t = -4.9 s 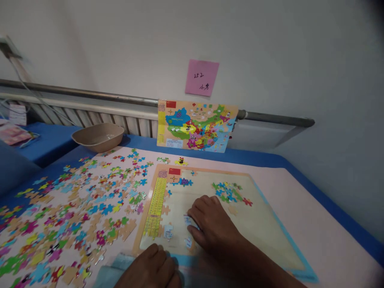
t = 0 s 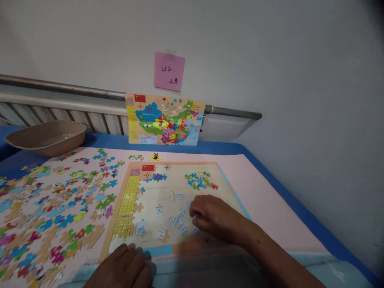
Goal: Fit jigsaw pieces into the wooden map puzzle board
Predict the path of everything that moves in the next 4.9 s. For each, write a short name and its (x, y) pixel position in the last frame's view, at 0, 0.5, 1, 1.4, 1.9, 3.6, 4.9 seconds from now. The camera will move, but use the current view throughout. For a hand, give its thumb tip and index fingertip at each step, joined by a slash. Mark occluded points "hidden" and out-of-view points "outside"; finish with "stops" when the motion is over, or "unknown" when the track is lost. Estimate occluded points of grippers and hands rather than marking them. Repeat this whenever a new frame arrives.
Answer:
right hand: (199, 219)/(196, 220) (201, 228)/(195, 228) (192, 230)/(188, 230) (181, 229)/(177, 230) (190, 222)/(188, 222) (198, 230)/(196, 224) (186, 217)/(184, 211)

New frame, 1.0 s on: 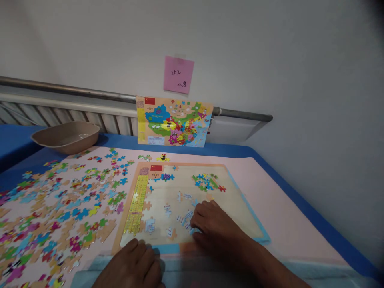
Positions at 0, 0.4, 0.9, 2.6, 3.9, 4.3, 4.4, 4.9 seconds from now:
right hand: (199, 231)/(196, 231) (188, 229)/(185, 230) (198, 223)/(196, 223) (205, 231)/(203, 226) (193, 218)/(192, 212) (193, 217)/(192, 213) stops

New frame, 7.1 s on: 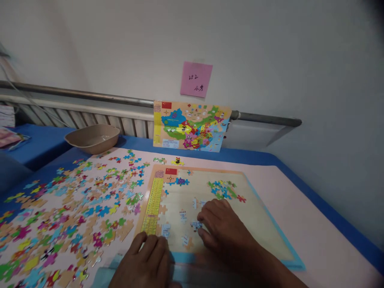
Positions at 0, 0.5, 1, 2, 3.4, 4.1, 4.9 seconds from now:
pale blue jigsaw piece with printed text: (196, 226) (177, 228) (174, 231) stops
left hand: (185, 278)/(169, 255) (185, 276)/(167, 252) (186, 275)/(166, 252) (183, 270)/(168, 250) (185, 274)/(167, 251) (186, 273)/(167, 254) (174, 259)/(169, 264)
right hand: (200, 225)/(199, 223) (178, 231)/(181, 225) (174, 234)/(180, 228) (175, 241)/(172, 235) (178, 239)/(180, 240) (189, 233)/(182, 240) (186, 232)/(182, 241)

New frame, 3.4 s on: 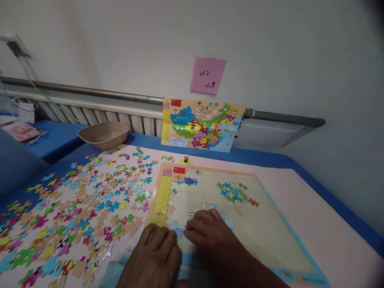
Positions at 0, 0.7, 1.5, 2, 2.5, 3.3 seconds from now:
left hand: (194, 277)/(176, 252) (195, 276)/(176, 255) (184, 261)/(178, 265) unknown
right hand: (186, 240)/(189, 241) (198, 235)/(191, 242) (195, 234)/(191, 243) (199, 237)/(192, 244) (202, 218)/(200, 227) (202, 245)/(202, 248)

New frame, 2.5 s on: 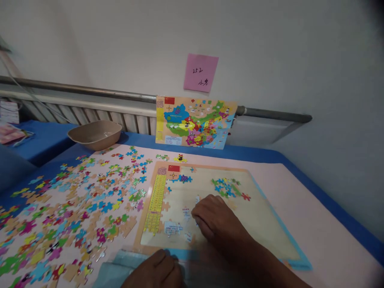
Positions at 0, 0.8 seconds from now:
right hand: (197, 215)/(195, 224) (197, 241)/(197, 244)

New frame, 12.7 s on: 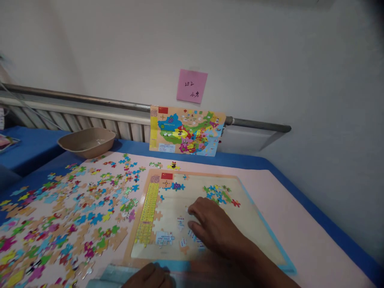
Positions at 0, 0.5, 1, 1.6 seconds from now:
right hand: (192, 222)/(191, 216) (185, 245)/(184, 248) (189, 235)/(186, 229) (182, 233)/(180, 223)

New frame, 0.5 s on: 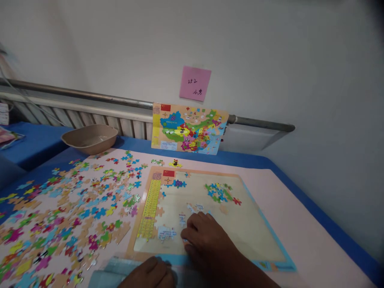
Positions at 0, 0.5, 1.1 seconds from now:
right hand: (187, 241)/(186, 243) (190, 231)/(188, 225) (184, 229)/(182, 219)

